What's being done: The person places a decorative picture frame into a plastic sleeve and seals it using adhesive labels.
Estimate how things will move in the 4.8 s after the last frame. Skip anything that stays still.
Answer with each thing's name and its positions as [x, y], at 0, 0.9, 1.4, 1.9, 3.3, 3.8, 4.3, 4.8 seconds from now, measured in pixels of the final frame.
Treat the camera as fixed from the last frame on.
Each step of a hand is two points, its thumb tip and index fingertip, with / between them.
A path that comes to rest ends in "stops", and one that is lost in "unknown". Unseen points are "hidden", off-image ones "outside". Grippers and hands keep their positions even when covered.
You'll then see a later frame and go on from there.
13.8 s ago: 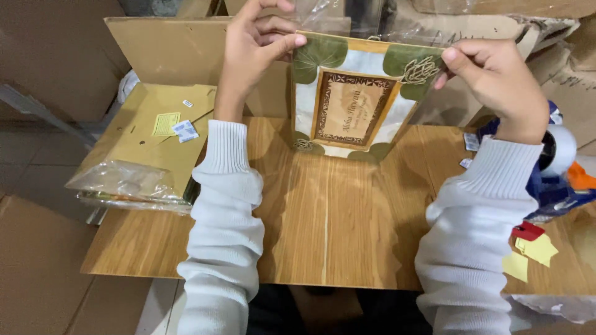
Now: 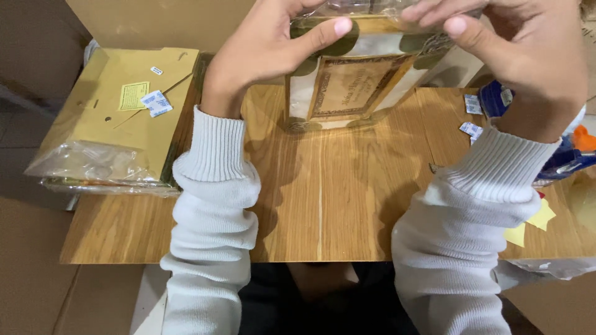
decorative picture frame with green leaf corners: [359, 79] [368, 75] [379, 55] [374, 43] [379, 29] [389, 26] [381, 41] [376, 50]
clear plastic sleeve: [361, 56] [388, 21] outside outside outside outside outside outside
left hand: [349, 20]/outside [359, 25]/outside [365, 12]/outside [363, 3]/outside outside outside [367, 23]/outside outside
right hand: [442, 19]/[423, 24] [442, 12]/[438, 28] outside/[415, 11] [434, 6]/outside outside outside outside outside

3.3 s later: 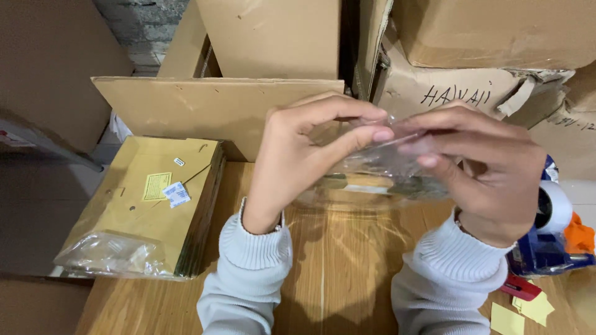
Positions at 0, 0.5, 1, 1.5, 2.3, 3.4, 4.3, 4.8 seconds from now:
decorative picture frame with green leaf corners: [359, 194] [364, 203] [362, 193] [362, 182] stops
clear plastic sleeve: [371, 169] [377, 177] [375, 156] [374, 143] [374, 149] [375, 143] [379, 150] [379, 147]
left hand: [385, 138]/[384, 119] [387, 129]/[392, 116] [351, 177]/[349, 140] [352, 140]/[364, 128] [359, 158]/[378, 140] [366, 148]/[382, 126] [387, 114]/[388, 88] [380, 102]/[375, 85]
right hand: [415, 153]/[402, 147] [420, 163]/[406, 158] [419, 124]/[405, 119] [422, 136]/[426, 122] [416, 163]/[397, 144] [409, 177]/[394, 121] [410, 105]/[434, 93] [404, 99]/[429, 99]

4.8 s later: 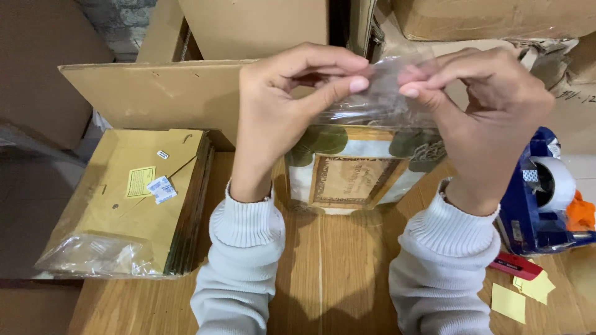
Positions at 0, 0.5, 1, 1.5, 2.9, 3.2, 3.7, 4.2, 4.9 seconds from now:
decorative picture frame with green leaf corners: [354, 173] [352, 170] [349, 169] [348, 164] [350, 169] [349, 169] [349, 161] [347, 167] [347, 166]
clear plastic sleeve: [368, 135] [365, 127] [360, 125] [358, 122] [363, 127] [364, 127] [359, 132] [358, 136] [359, 131]
left hand: [366, 84]/[360, 64] [348, 103]/[359, 62] [340, 100]/[346, 69] [342, 91]/[347, 56] [356, 98]/[361, 65] [352, 116]/[357, 59] [347, 88]/[347, 80] [349, 91]/[347, 92] [354, 92]/[355, 54]
right hand: [394, 79]/[423, 78] [408, 96]/[411, 69] [401, 91]/[408, 61] [394, 84]/[405, 48] [407, 101]/[418, 68] [400, 93]/[419, 66] [400, 65]/[402, 71] [398, 85]/[407, 92] [406, 89]/[417, 60]

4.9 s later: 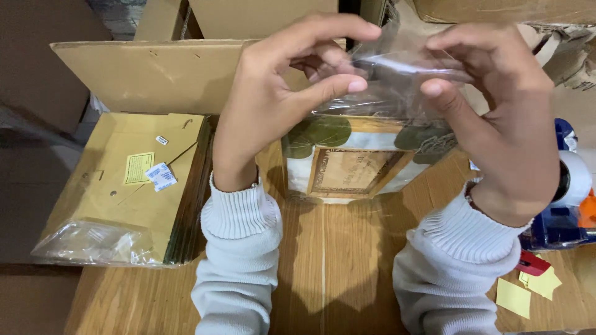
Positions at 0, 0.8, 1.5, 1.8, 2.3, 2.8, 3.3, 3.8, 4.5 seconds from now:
left hand: [367, 81]/[370, 37] [364, 72]/[367, 65] [366, 74]/[363, 70] [360, 65]/[360, 64] [358, 59]/[359, 54] [362, 56]/[362, 53] [362, 60]/[364, 55] [367, 69]/[372, 60] [367, 71]/[376, 60]
right hand: [426, 79]/[439, 46] [415, 62]/[422, 62] [420, 88]/[409, 65] [398, 96]/[413, 72] [428, 132]/[440, 104] [415, 141]/[405, 107] [442, 141]/[417, 87] [421, 157]/[396, 90] [410, 158]/[379, 114]

